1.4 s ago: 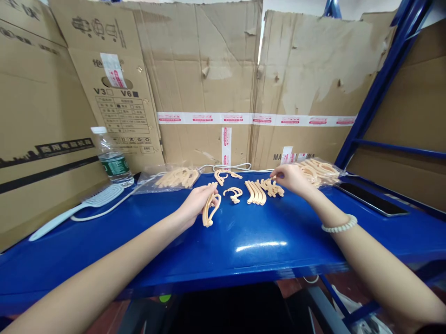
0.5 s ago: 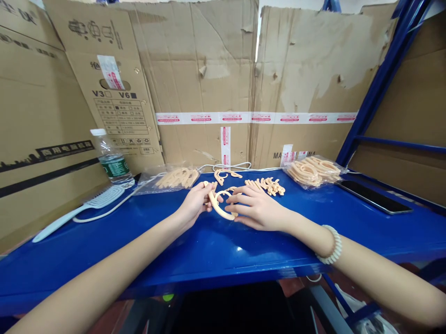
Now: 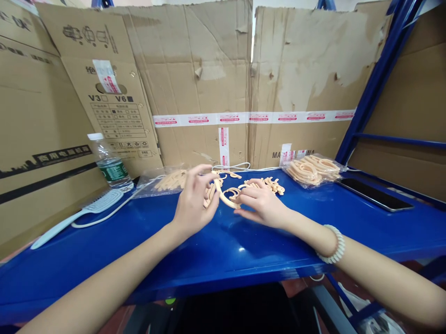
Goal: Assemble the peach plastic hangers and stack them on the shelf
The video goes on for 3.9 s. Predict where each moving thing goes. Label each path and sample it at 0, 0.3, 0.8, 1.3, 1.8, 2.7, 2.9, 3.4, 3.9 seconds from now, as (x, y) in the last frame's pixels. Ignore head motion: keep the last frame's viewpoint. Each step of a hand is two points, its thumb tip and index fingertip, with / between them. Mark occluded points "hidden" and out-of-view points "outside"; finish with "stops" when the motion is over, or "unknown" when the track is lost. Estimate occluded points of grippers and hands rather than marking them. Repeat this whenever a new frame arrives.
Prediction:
peach hanger arm with hook: (224, 198) (220, 188) (210, 194) (208, 196) (201, 200) hidden hidden hidden hidden
left hand: (218, 194)/(221, 179) (231, 207)/(235, 202) (228, 213)/(228, 216) (225, 210)/(227, 217) (199, 202)/(201, 202) (216, 207)/(221, 201) (215, 207)/(220, 202) stops
right hand: (236, 209)/(238, 206) (236, 211)/(239, 207) (232, 221)/(240, 213) (235, 209)/(241, 211) (240, 193)/(244, 198) (233, 201)/(228, 195) (232, 201)/(227, 190) (270, 186)/(264, 183) (276, 190)/(264, 185)

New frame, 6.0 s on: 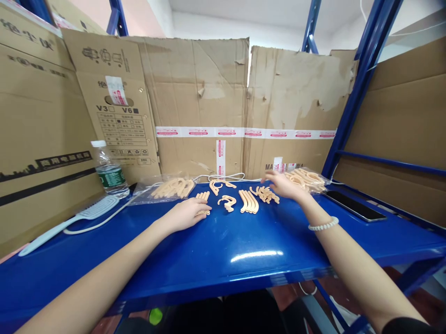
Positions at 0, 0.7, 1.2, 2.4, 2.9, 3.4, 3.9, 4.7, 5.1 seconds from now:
peach folding plastic hanger: (220, 186) (212, 185) (214, 185) (237, 217) (230, 210) (227, 209) (222, 202) (222, 210) (216, 226)
left hand: (207, 213)/(212, 211) (205, 209)/(209, 201) (208, 214)/(213, 202) (222, 204)/(223, 199) (226, 211)/(221, 214) (227, 207)/(222, 212) (211, 193)/(209, 200) (221, 207)/(213, 217) (229, 213)/(225, 216)
right hand: (271, 187)/(259, 184) (210, 190)/(217, 186) (213, 194)/(218, 189) (260, 222)/(231, 204) (247, 209)/(229, 184) (236, 204)/(229, 188) (241, 195)/(247, 193) (239, 199)/(238, 194) (231, 211)/(230, 210)

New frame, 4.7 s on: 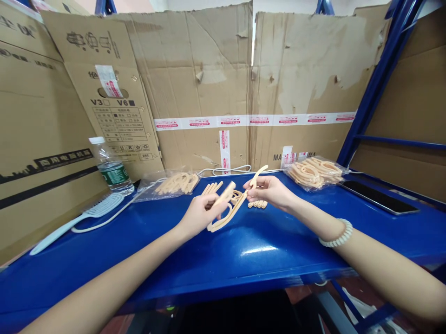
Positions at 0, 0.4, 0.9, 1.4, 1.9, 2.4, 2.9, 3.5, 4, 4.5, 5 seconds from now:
peach folding plastic hanger: (229, 206) (222, 224) (219, 235) (219, 235) (218, 238) (213, 222) (218, 218) (219, 212) (226, 202) (219, 200) (211, 200)
left hand: (228, 203)/(219, 214) (237, 209)/(231, 212) (232, 211)/(234, 221) (232, 213)/(230, 226) (235, 214)/(231, 230) (228, 198)/(234, 204) (222, 193)/(229, 193) (211, 185)/(225, 189) (224, 192)/(222, 198) (218, 189)/(218, 198) (210, 189)/(209, 197)
right hand: (246, 194)/(246, 188) (238, 207)/(237, 205) (240, 207)/(235, 214) (241, 214)/(240, 218) (240, 219)/(243, 225) (275, 174)/(271, 173) (282, 179)/(281, 181) (231, 231)/(231, 234) (242, 209)/(237, 210) (242, 205)/(240, 212) (252, 187)/(248, 184)

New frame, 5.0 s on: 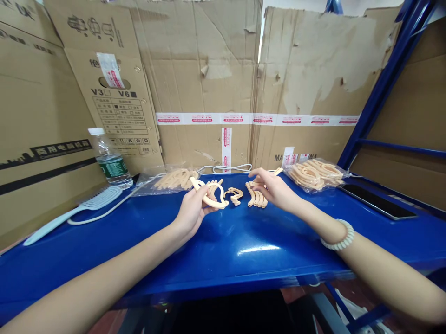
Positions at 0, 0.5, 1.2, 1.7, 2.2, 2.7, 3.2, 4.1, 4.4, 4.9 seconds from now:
peach folding plastic hanger: (211, 197) (211, 197) (220, 203) (227, 200) (226, 200) (218, 222) (212, 231) (223, 215) (215, 199) (213, 199)
left hand: (210, 186)/(210, 194) (210, 187)/(209, 194) (228, 202)/(228, 196) (231, 202)/(236, 197) (224, 201)/(230, 192) (223, 211)/(224, 218) (225, 206)/(221, 211) (212, 183)/(212, 190) (210, 183)/(208, 188) (233, 210)/(233, 212)
right hand: (253, 186)/(249, 183) (246, 202)/(243, 204) (238, 218)/(229, 209) (244, 194)/(232, 192) (239, 196)/(239, 195) (233, 211)/(235, 220) (239, 196)/(240, 211) (257, 183)/(248, 180) (234, 214)/(230, 207) (234, 216)/(237, 210)

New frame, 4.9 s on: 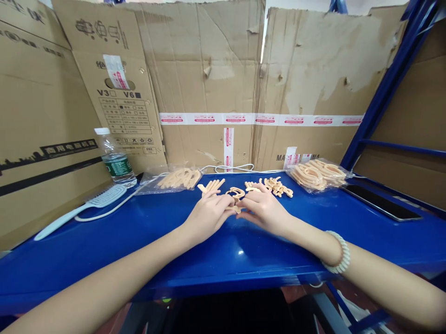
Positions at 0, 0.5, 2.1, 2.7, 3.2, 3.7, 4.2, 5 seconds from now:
row of peach hanger arms: (214, 187) (214, 187) (211, 190) (211, 186) (207, 180) stops
pile of peach hanger hooks: (236, 193) (236, 193) (236, 193) (236, 193) (236, 193) (236, 193) (232, 192) (232, 183)
left hand: (235, 209)/(235, 211) (235, 210)/(232, 214) (212, 205)/(216, 200) (216, 202)/(221, 193) (213, 189)/(216, 184) stops

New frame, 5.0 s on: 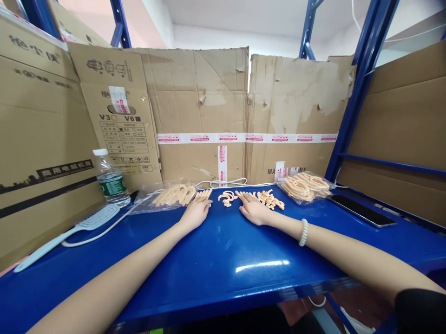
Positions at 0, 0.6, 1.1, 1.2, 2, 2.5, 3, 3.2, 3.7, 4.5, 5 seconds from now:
pile of small peach clips: (270, 199) (265, 196) (262, 191) (261, 192) (265, 194) stops
left hand: (208, 204)/(213, 202) (208, 204)/(212, 202) (208, 204)/(211, 202) (208, 204)/(212, 202) (208, 206)/(212, 203) (208, 206)/(212, 203) (208, 206)/(212, 203) (208, 207)/(212, 203) (208, 206)/(213, 203) (209, 207)/(213, 204) (194, 202)/(199, 198)
right hand: (240, 207)/(240, 195) (261, 201)/(257, 193) (257, 195)/(254, 189) (259, 194)/(256, 188) (282, 194)/(271, 187) (282, 194)/(271, 188) (282, 194)/(273, 192) (281, 192)/(277, 195) (281, 193)/(277, 196) (281, 194)/(276, 196) (280, 191)/(273, 193)

